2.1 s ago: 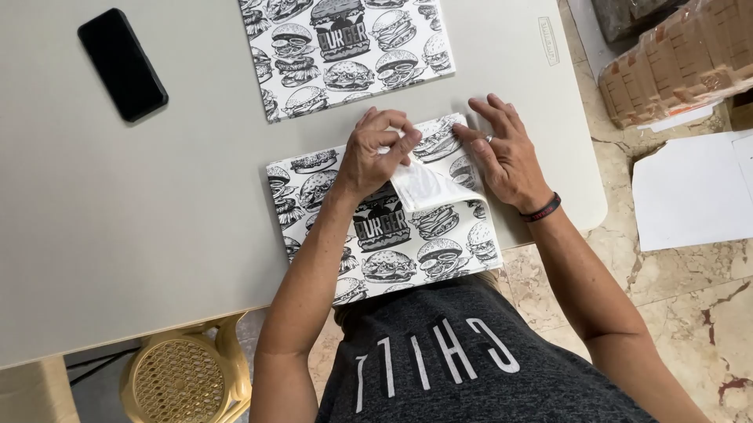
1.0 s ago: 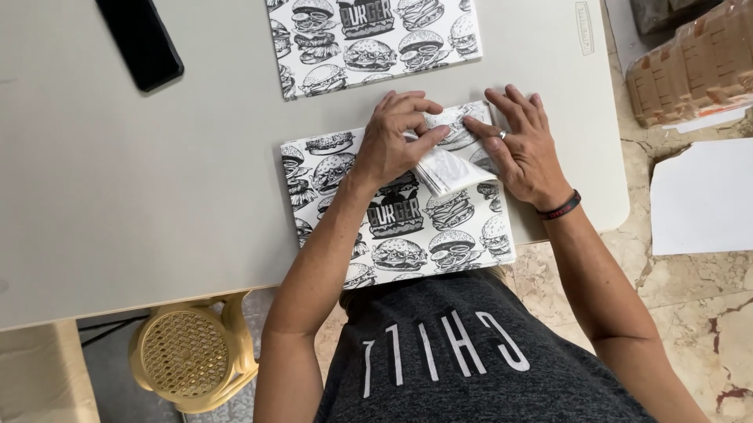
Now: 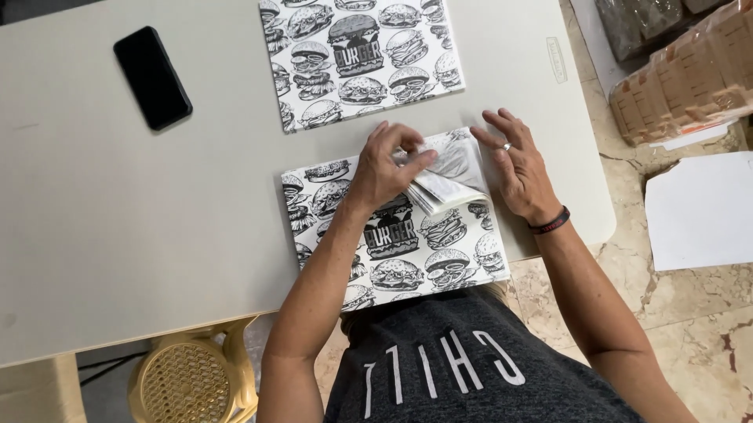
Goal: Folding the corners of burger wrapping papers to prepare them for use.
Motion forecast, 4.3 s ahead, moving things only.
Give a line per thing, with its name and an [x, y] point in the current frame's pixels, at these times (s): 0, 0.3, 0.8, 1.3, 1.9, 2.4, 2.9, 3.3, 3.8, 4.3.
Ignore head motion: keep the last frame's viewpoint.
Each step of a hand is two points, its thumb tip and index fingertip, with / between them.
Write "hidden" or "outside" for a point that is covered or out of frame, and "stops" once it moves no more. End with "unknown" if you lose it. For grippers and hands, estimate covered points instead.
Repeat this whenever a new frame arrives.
left hand: [438, 155]/[421, 150] [433, 151]/[416, 167] [437, 155]/[421, 143] [436, 149]/[416, 167] [434, 147]/[418, 169] [432, 145]/[419, 144] [436, 146]/[418, 166] [432, 141]/[419, 166] [434, 147]/[415, 167] [434, 148]/[415, 167]
right hand: [499, 150]/[473, 130] [487, 151]/[466, 138] [495, 150]/[467, 132] [481, 157]/[458, 144] [488, 151]/[465, 139] [493, 153]/[469, 130] [481, 158]/[457, 142] [496, 149]/[468, 136] [486, 160]/[461, 138] [487, 156]/[460, 139]

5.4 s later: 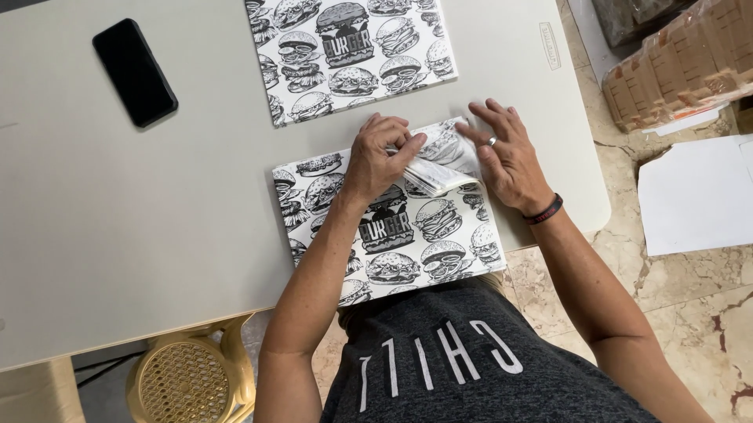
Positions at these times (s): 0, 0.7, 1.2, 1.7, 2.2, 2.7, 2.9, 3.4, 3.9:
left hand: [424, 139]/[404, 159] [423, 140]/[404, 159] [424, 137]/[405, 160] [425, 139]/[406, 160] [421, 134]/[410, 159] [419, 133]/[415, 155] [407, 127]/[415, 160] [427, 140]/[413, 158] [417, 140]/[409, 156]

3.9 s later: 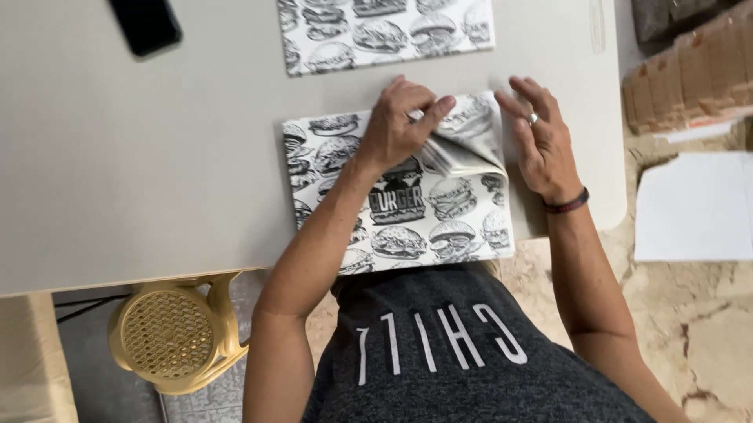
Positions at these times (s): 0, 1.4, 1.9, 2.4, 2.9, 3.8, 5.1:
right hand: [519, 121]/[500, 94] [506, 126]/[485, 106] [523, 118]/[502, 92] [510, 124]/[482, 109] [520, 117]/[490, 99] stops

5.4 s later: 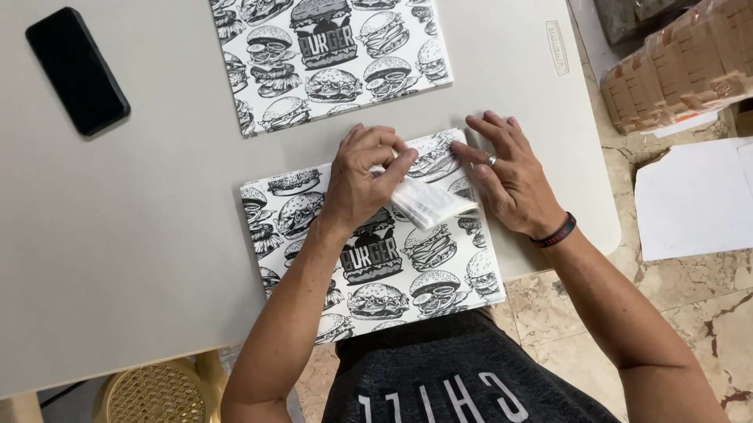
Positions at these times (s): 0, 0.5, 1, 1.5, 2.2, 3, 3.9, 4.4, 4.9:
right hand: [478, 168]/[451, 143] [476, 174]/[452, 135] [472, 172]/[446, 146] [491, 168]/[465, 127] [476, 167]/[448, 146] [471, 169]/[445, 148] [471, 175]/[443, 149] [475, 169]/[448, 149] [482, 166]/[452, 145]

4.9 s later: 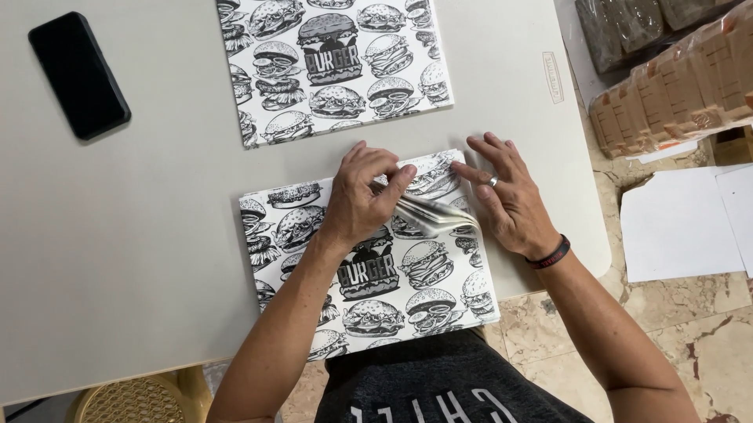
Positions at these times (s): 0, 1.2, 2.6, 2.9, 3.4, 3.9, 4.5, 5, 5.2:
left hand: [414, 171]/[400, 188] [417, 175]/[395, 196] [417, 175]/[393, 195] [416, 168]/[397, 189] [407, 167]/[405, 179] [409, 170]/[398, 187] [403, 182]/[399, 192] [406, 191]/[401, 196] [405, 193]/[400, 198]
right hand: [481, 186]/[452, 165] [469, 194]/[444, 168] [484, 189]/[455, 157] [483, 190]/[455, 163] [487, 205]/[453, 174] [473, 190]/[461, 186] [460, 204]/[456, 185] [461, 206]/[456, 179] [479, 209]/[485, 173]

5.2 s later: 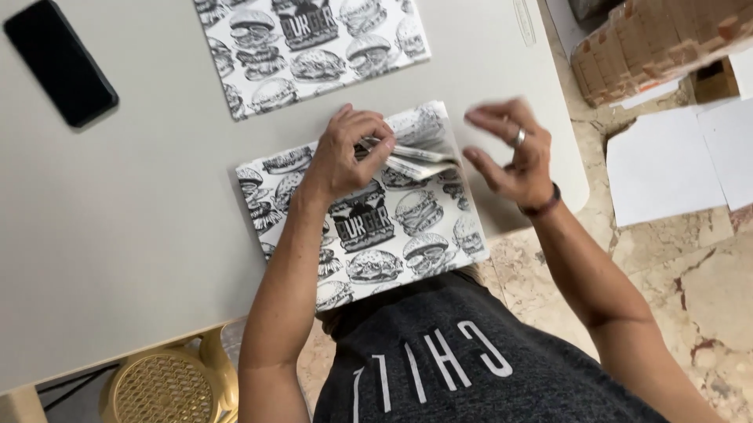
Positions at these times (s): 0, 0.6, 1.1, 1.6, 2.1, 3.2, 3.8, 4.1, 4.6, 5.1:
left hand: [393, 145]/[389, 151] [394, 147]/[392, 152] [393, 138]/[400, 134] [403, 152]/[407, 142] [400, 145]/[404, 150] [403, 156]/[411, 144] [399, 150]/[414, 137] [398, 149]/[415, 137] [391, 147]/[417, 144] [406, 147]/[419, 134]
right hand: [461, 150]/[464, 116] [453, 130]/[441, 107] [445, 153]/[430, 152] [446, 149]/[442, 146] [446, 143]/[443, 145] [446, 142]/[440, 146] [444, 137]/[441, 143] [441, 133]/[437, 138] [445, 137]/[445, 137] [438, 175]/[431, 143]

